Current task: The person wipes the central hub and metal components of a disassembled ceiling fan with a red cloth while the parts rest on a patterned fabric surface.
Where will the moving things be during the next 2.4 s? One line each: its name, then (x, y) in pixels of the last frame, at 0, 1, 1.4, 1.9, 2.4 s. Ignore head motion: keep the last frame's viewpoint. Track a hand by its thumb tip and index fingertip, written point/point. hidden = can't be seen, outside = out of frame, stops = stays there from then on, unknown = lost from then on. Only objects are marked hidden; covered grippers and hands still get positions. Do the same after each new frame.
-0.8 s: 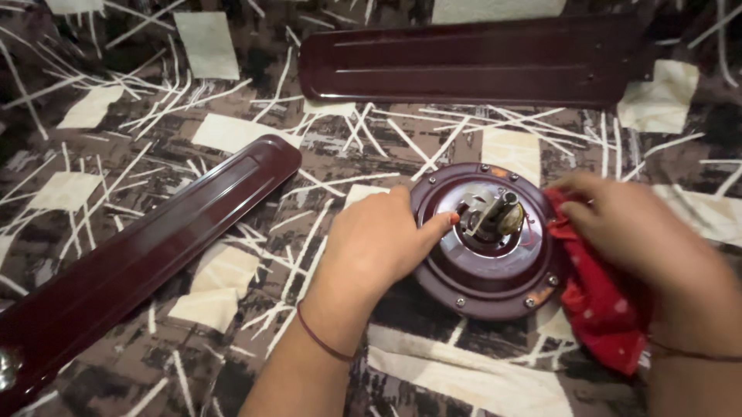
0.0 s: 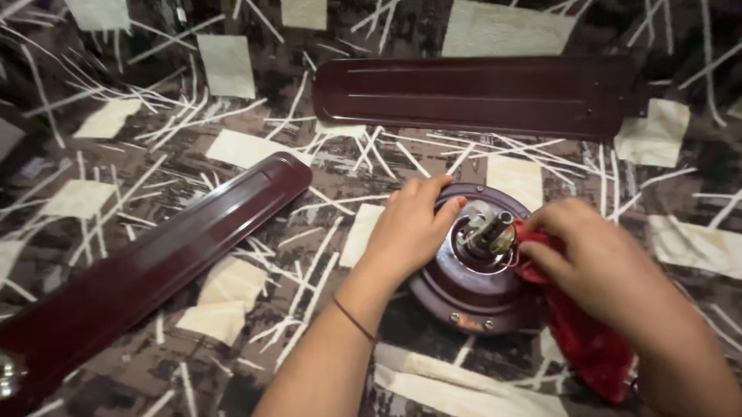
right hand: (528, 240)/(538, 218) (525, 251)/(532, 242) (518, 250)/(524, 236) (517, 230)/(512, 218) (519, 272)/(507, 254)

